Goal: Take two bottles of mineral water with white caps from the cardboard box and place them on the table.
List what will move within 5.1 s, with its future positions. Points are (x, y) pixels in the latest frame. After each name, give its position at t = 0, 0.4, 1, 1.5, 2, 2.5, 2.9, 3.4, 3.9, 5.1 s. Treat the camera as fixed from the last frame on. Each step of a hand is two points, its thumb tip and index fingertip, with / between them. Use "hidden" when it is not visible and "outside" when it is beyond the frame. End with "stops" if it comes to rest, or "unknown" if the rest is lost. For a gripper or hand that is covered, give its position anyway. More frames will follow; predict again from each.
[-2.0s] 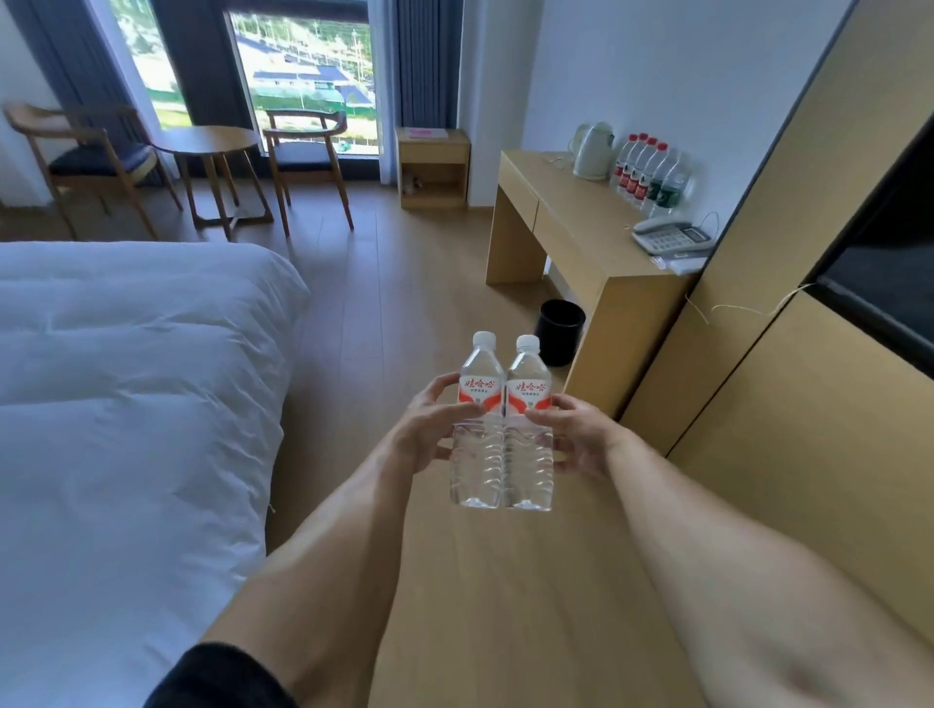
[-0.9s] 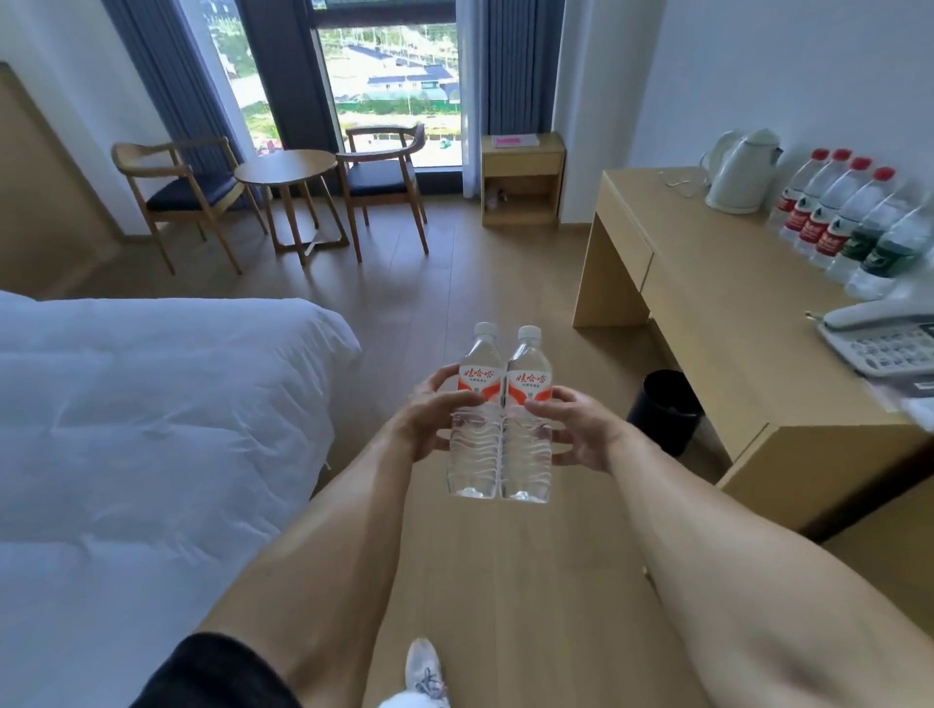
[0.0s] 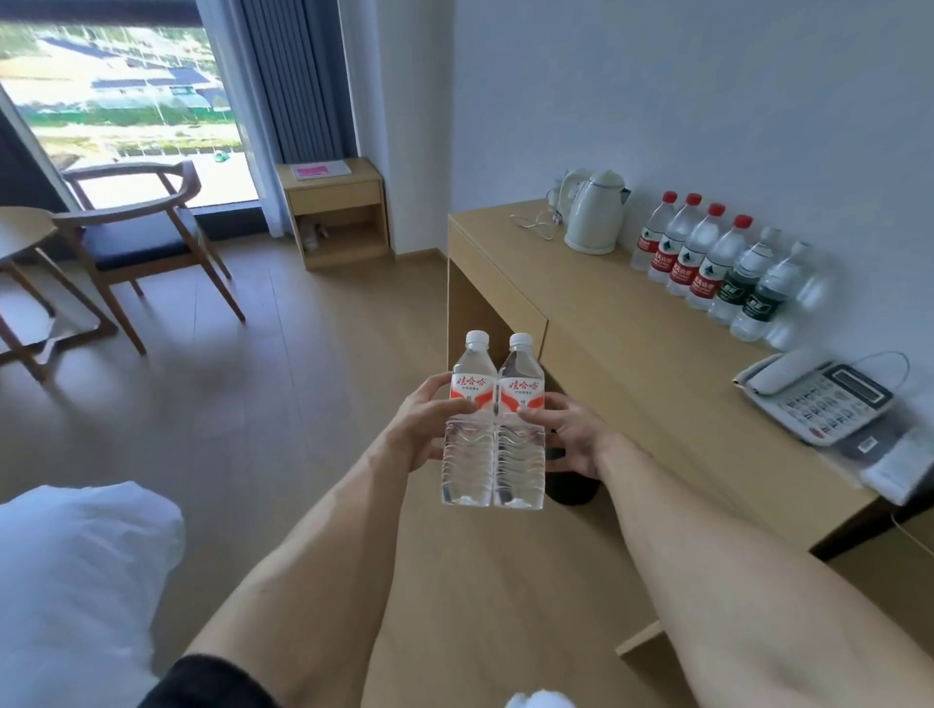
white-capped water bottle with red and white label: (470, 422) (470, 334) (553, 251) (620, 221) (621, 206) (623, 214) (622, 205) (629, 204) stops
white-capped water bottle with red and white label: (520, 425) (507, 346) (579, 276) (646, 254) (651, 250) (648, 250) (642, 235) (642, 236) (645, 241) (655, 231)
left hand: (479, 410)/(465, 382) (478, 328)/(464, 311) (556, 258)/(555, 241) (623, 240)/(637, 226) (616, 229)/(636, 220) (615, 239)/(634, 224) (623, 226)/(641, 208) (628, 225)/(647, 206) (633, 225)/(652, 203) (635, 215)/(661, 191)
right hand: (511, 415)/(518, 403) (503, 334)/(506, 331) (578, 265)/(584, 265) (637, 250)/(662, 243) (633, 253)/(663, 241) (630, 255)/(660, 239) (635, 235)/(663, 215) (636, 237)/(660, 219) (641, 240)/(663, 227) (661, 231)/(684, 200)

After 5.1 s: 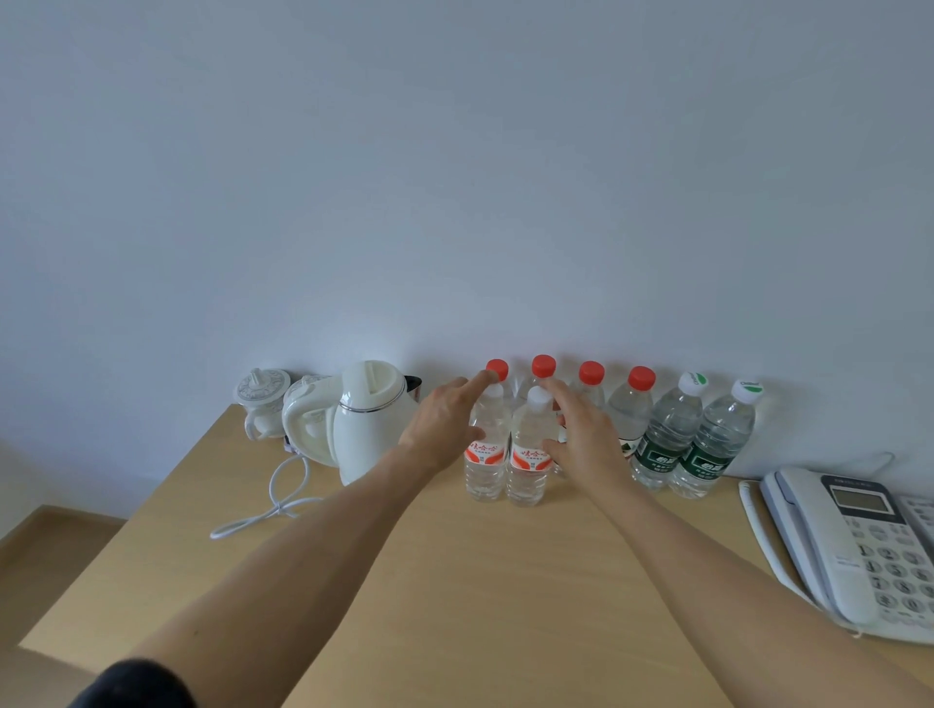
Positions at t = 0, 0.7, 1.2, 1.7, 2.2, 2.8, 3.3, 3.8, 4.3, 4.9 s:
left hand: (480, 437)/(491, 379) (479, 435)/(491, 377) (486, 436)/(492, 377) (479, 442)/(494, 374) (475, 381)/(466, 344) (656, 406)/(642, 376) outside unknown
right hand: (543, 444)/(541, 382) (535, 446)/(542, 375) (549, 445)/(541, 375) (553, 443)/(545, 374) (574, 408)/(574, 368) (736, 467)/(753, 438) outside unknown

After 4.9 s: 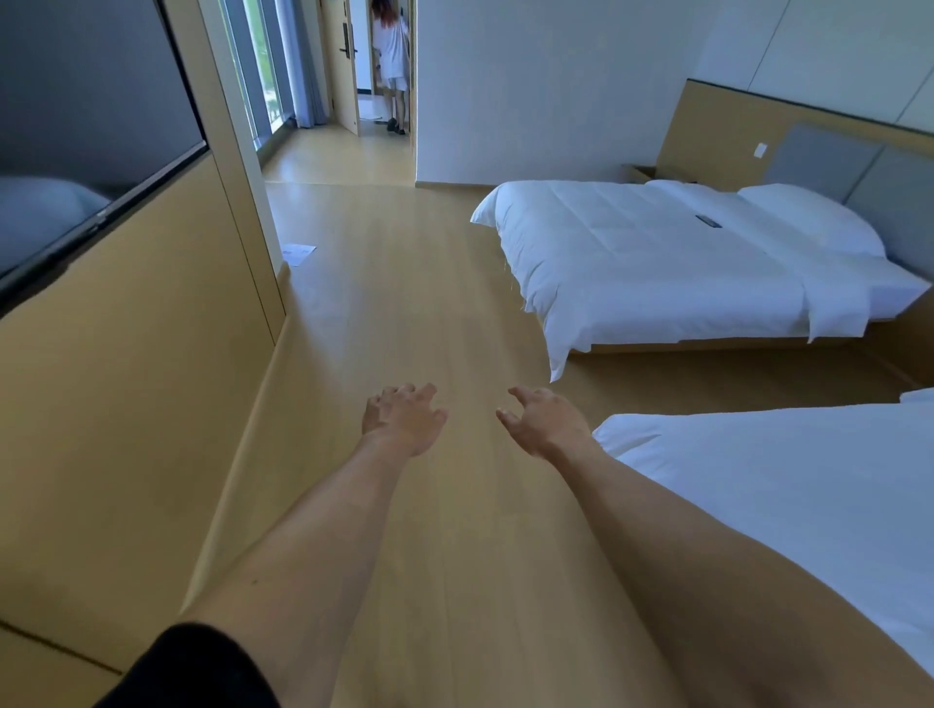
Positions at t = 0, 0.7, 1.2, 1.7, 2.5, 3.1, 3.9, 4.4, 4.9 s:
left hand: (443, 408)/(433, 390) (407, 303)/(398, 296) (411, 243)/(401, 240) (405, 208)/(399, 206) (385, 170)/(380, 171) (402, 144)/(396, 145) (400, 129)/(397, 131) (398, 128)/(395, 129) (417, 118)/(414, 119)
right hand: (501, 406)/(512, 392) (452, 301)/(462, 296) (447, 246)/(454, 244) (437, 211)/(445, 211) (407, 175)/(414, 177) (414, 148)/(418, 150) (411, 128)/(417, 130) (410, 129)/(416, 132) (426, 121)/(431, 125)

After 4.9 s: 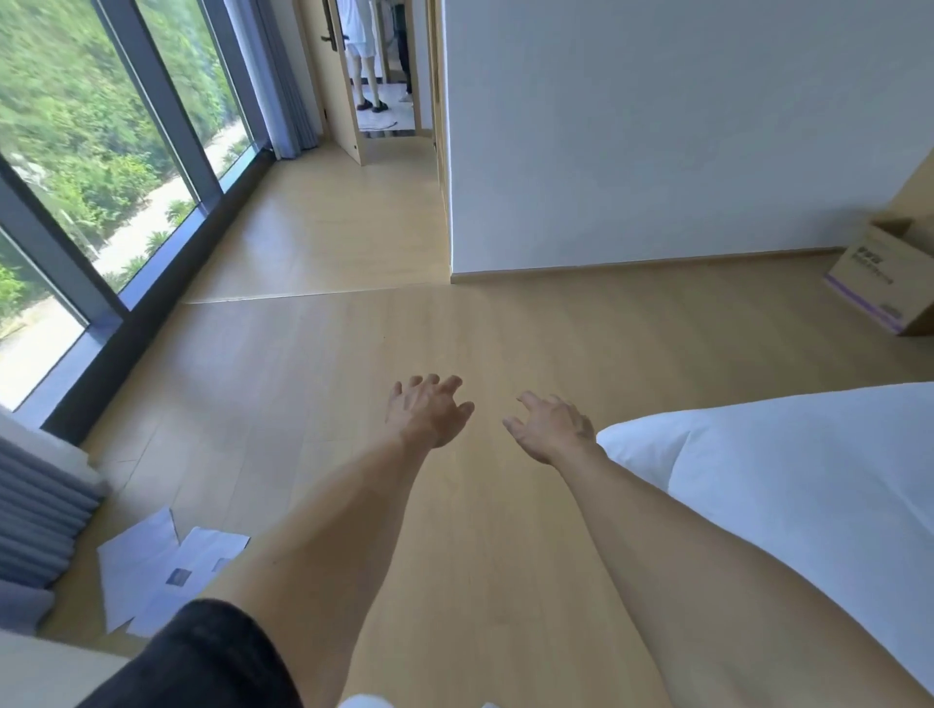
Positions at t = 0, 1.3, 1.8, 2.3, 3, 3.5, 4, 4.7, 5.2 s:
left hand: (471, 400)/(457, 380) (547, 226)/(545, 223) (608, 189)/(606, 186) (658, 181)/(659, 180) (713, 166)/(717, 168) (775, 152)/(777, 153) (831, 158)/(832, 161) (887, 148)/(892, 152) (927, 142)/(931, 145)
right hand: (507, 413)/(523, 399) (573, 238)/(586, 242) (624, 202)/(635, 208) (670, 194)/(683, 200) (722, 173)/(736, 181) (788, 163)/(801, 170) (844, 165)/(861, 171) (906, 145)/(923, 152) outside

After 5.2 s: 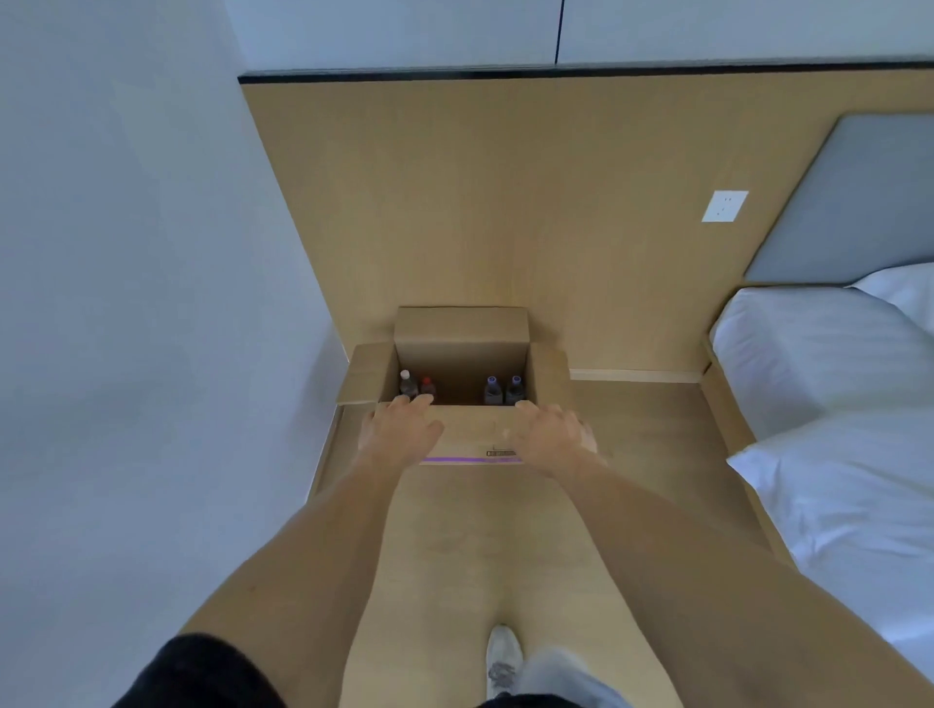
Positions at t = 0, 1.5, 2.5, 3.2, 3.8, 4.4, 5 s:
white-capped water bottle with red and white label: hidden hidden (411, 400) (404, 406) (420, 410) (454, 403) (457, 412)
white-capped water bottle with red and white label: hidden (422, 424) (422, 424) (425, 425) (469, 402) (484, 411) (482, 418)
left hand: (433, 422)/(427, 401) (435, 320)/(433, 318) (412, 403)/(407, 399) (399, 411)/(399, 407) (416, 412)/(417, 409) (449, 405)/(454, 398) (456, 418)/(454, 404)
right hand: (510, 432)/(519, 417) (482, 328)/(491, 324) (450, 396)/(451, 390) (427, 417)/(417, 412) (465, 397)/(459, 392) (484, 404)/(477, 397) (484, 409)/(474, 397)

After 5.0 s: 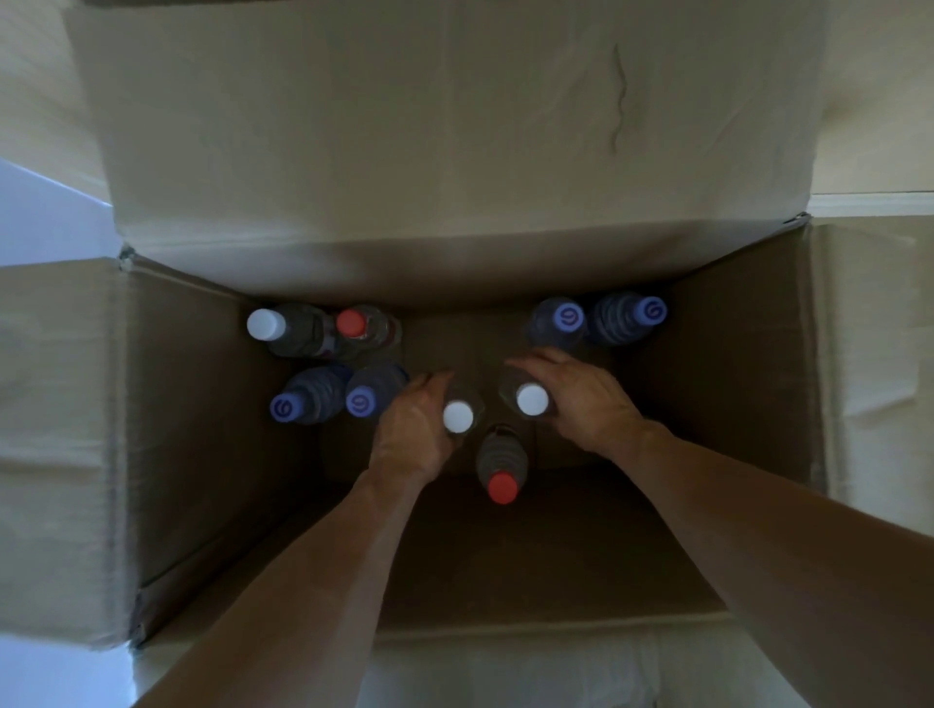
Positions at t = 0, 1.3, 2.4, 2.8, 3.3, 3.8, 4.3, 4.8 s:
white-capped water bottle with red and white label: (460, 407) (397, 412) hidden hidden hidden hidden hidden hidden
white-capped water bottle with red and white label: (525, 391) (561, 371) hidden hidden hidden hidden hidden hidden
left hand: (458, 436)/(448, 370) (403, 281)/(408, 295) unknown
right hand: (541, 407)/(508, 353) (615, 326)/(579, 264) unknown

